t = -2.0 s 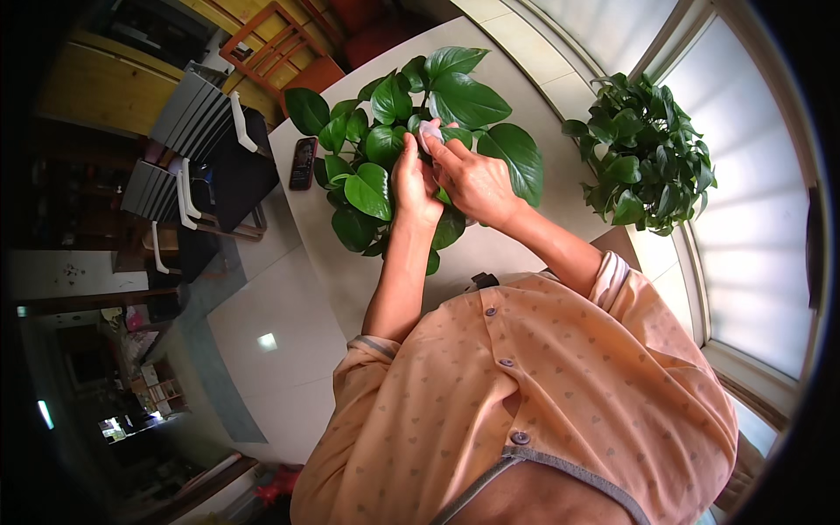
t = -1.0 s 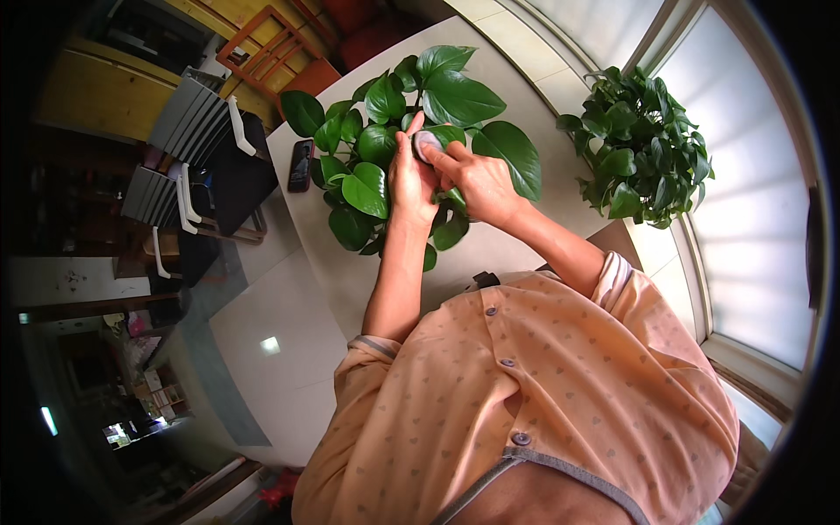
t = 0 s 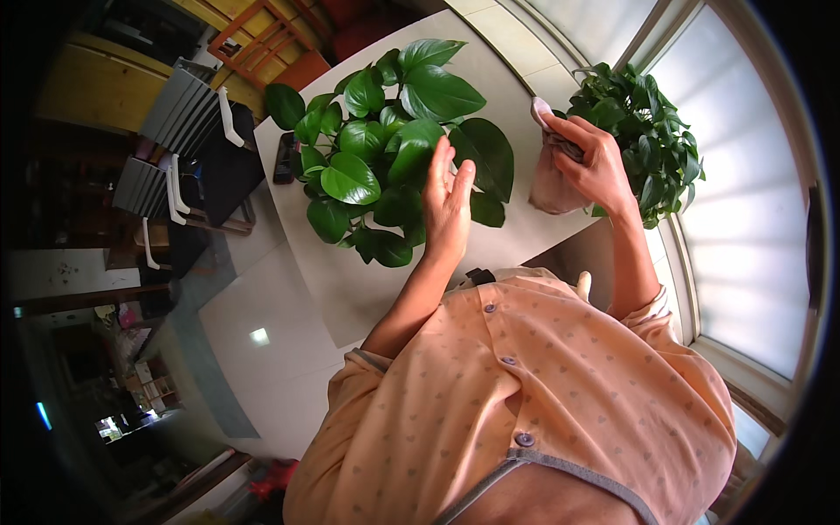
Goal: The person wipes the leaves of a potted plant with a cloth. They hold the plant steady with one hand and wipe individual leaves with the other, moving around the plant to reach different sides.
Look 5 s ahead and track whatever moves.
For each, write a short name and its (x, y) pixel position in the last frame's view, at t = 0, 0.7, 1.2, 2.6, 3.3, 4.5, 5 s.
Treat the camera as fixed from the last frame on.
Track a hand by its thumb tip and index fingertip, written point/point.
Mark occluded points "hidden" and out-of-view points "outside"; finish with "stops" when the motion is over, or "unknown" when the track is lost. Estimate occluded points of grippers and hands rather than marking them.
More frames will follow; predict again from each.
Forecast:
grey-lilac cloth: (554, 173) (513, 147) (470, 133) (518, 200) (543, 171) (531, 237) (489, 197)
left hand: (468, 161)/(446, 138) (441, 130)/(474, 125) (433, 124)/(471, 108) (462, 136)/(478, 122) (484, 146)/(510, 140) (445, 223)/(451, 213) (451, 189)/(485, 182)
right hand: (565, 156)/(545, 116) (498, 141)/(467, 118) (481, 152)/(454, 132) (517, 197)/(510, 156) (540, 172)/(529, 137) (535, 241)/(511, 216) (502, 223)/(480, 198)

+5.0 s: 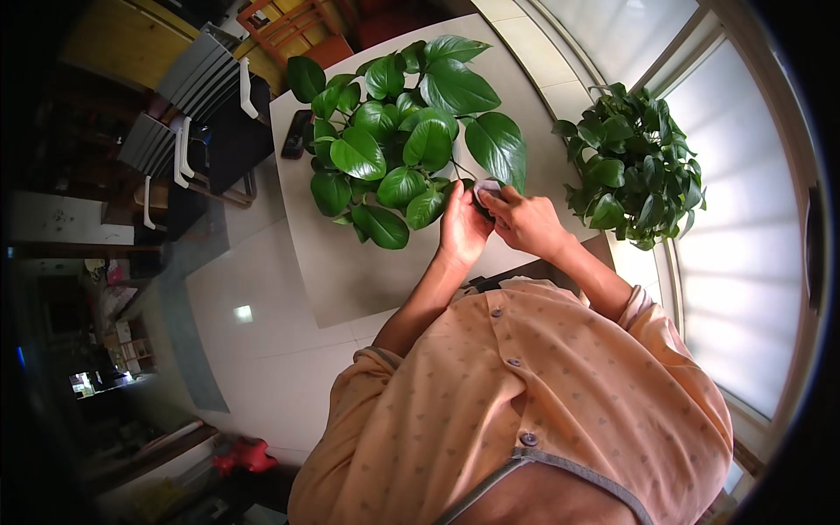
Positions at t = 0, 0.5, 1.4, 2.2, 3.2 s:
potted pothos with large green leaves: (404, 142) (403, 143) (406, 135) (394, 142) (367, 147)
grey-lilac cloth: (490, 194) (540, 244) (482, 184) (493, 221) (519, 208)
left hand: (453, 182)/(488, 180) (443, 209)/(458, 200) (378, 194)/(386, 184) (345, 171)/(354, 167) (288, 202)/(290, 186)
right hand: (499, 222)/(481, 194) (534, 227)/(517, 210) (482, 172)/(474, 160) (499, 198)/(498, 175) (575, 226)/(561, 136)

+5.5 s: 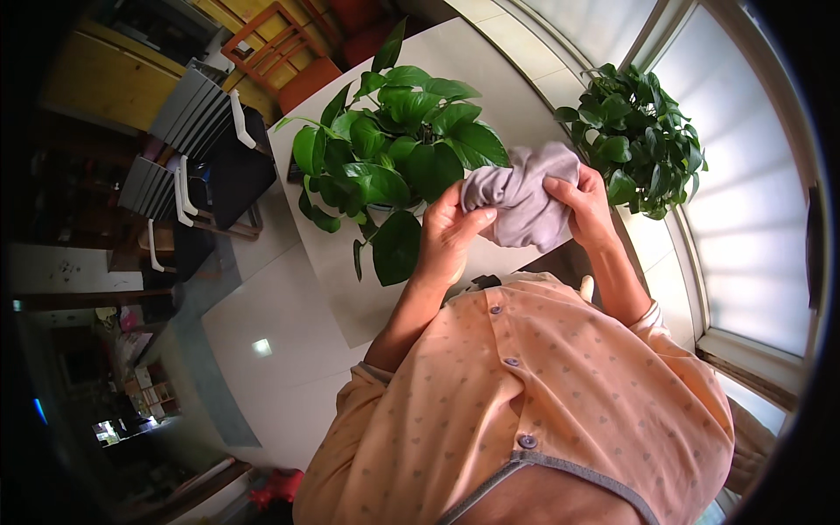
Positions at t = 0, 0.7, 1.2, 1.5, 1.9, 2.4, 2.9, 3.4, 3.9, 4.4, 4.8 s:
grey-lilac cloth: (522, 197) (514, 191) (520, 168) (506, 157) (477, 154) (473, 175) (473, 162) (482, 227) (501, 193) (485, 224) (489, 180)
left hand: (492, 210)/(491, 182) (456, 166)/(447, 141) (427, 153)/(418, 144) (424, 149)/(440, 152) (432, 149)/(448, 136) (404, 150)/(441, 131) (409, 149)/(444, 132) (400, 151)/(441, 135) (405, 157)/(445, 143) (399, 156)/(443, 138) (414, 161)/(458, 149)
right hand: (545, 180)/(537, 169) (513, 197)/(513, 172) (527, 157)/(526, 101) (503, 146)/(494, 100) (471, 147)/(454, 111) (472, 179)/(464, 154) (466, 150)/(451, 120) (482, 230)/(460, 204) (511, 192)/(484, 159) (485, 226)/(460, 201) (488, 180)/(469, 150)

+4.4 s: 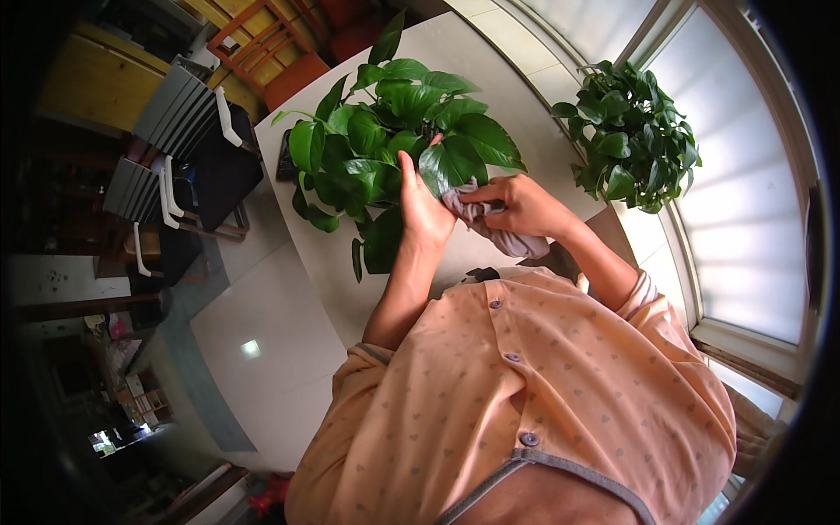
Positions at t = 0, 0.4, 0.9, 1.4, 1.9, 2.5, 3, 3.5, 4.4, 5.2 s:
grey-lilac cloth: (488, 220) (492, 176) (520, 221) (549, 153) (501, 140) (493, 162) (528, 205) (506, 152) (525, 199) (502, 198)
left hand: (398, 153)/(441, 133) (413, 158)/(457, 145) (404, 159)/(448, 146) (416, 183)/(436, 159) (438, 167)/(452, 150) (442, 139)/(467, 119) (436, 147)/(450, 133) (441, 134)/(460, 120) (386, 221)/(396, 211) (374, 212)/(383, 206)
right hand: (488, 222)/(462, 197) (492, 176)/(472, 146) (529, 230)/(498, 201) (554, 152)/(530, 119) (496, 136)/(468, 112) (492, 167)/(470, 139) (530, 203)/(505, 180) (504, 154)/(482, 123) (513, 186)/(507, 170) (478, 173)/(468, 159)

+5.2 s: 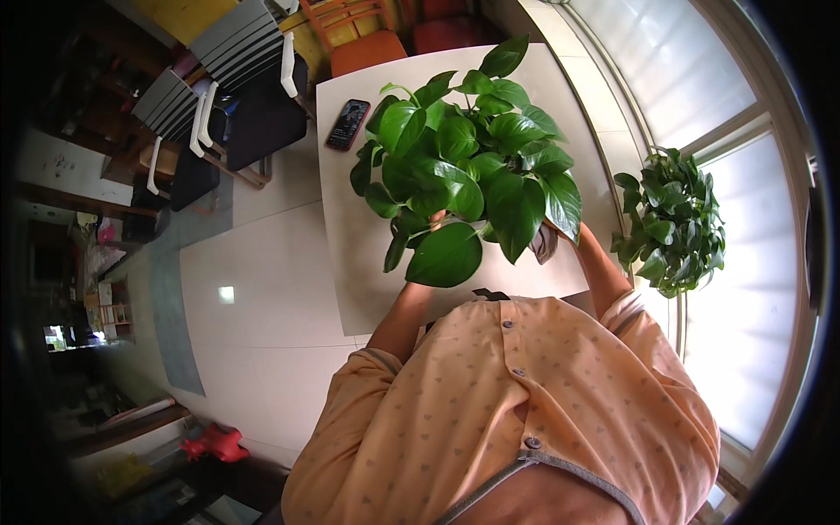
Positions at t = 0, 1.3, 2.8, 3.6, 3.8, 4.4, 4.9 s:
potted pothos with large green leaves: (462, 160) (441, 155) (450, 157) stops
grey-lilac cloth: (543, 240) (570, 255) (573, 261) (555, 210) (527, 206) (533, 213) (563, 231)
left hand: (423, 214)/(435, 211) (456, 249)/(462, 244) (475, 207)/(493, 190) (486, 200)/(488, 188) (483, 199)/(488, 186) (489, 209)/(498, 202) (475, 205)/(486, 199)
right hand: (530, 210)/(524, 192) (573, 260)/(558, 223) (578, 275)/(553, 244) (551, 221)/(531, 186) (521, 218)/(498, 192) (534, 220)/(517, 195) (562, 230)/(546, 201)

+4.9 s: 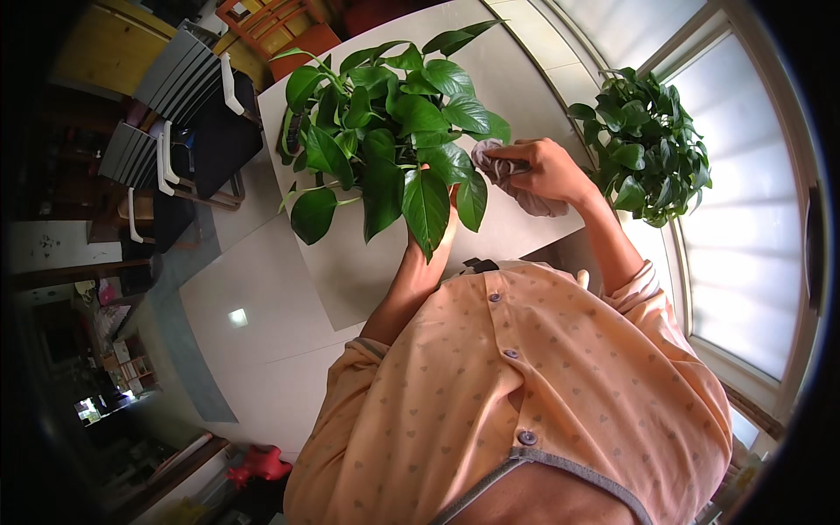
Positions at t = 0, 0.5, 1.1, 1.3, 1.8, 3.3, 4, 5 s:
potted pothos with large green leaves: (381, 131) (378, 130) (382, 126) (384, 117) (382, 116) (409, 107) (386, 123) (387, 127)
grey-lilac cloth: (514, 179) (529, 163) (514, 151) (515, 145) (503, 147) (548, 157) (549, 154) (553, 143)
left hand: (418, 173)/(428, 163) (453, 184)/(446, 150) (390, 136)/(395, 132) (407, 130)/(408, 134) (426, 134)/(412, 113) (475, 154)/(466, 126) (438, 138)/(448, 125) (431, 158)/(443, 143)
right hand: (513, 177)/(489, 151) (533, 159)/(506, 130) (513, 138)/(487, 115) (513, 132)/(485, 110) (496, 130)/(471, 112) (542, 142)/(529, 127) (542, 145)/(529, 129) (554, 146)/(529, 115)

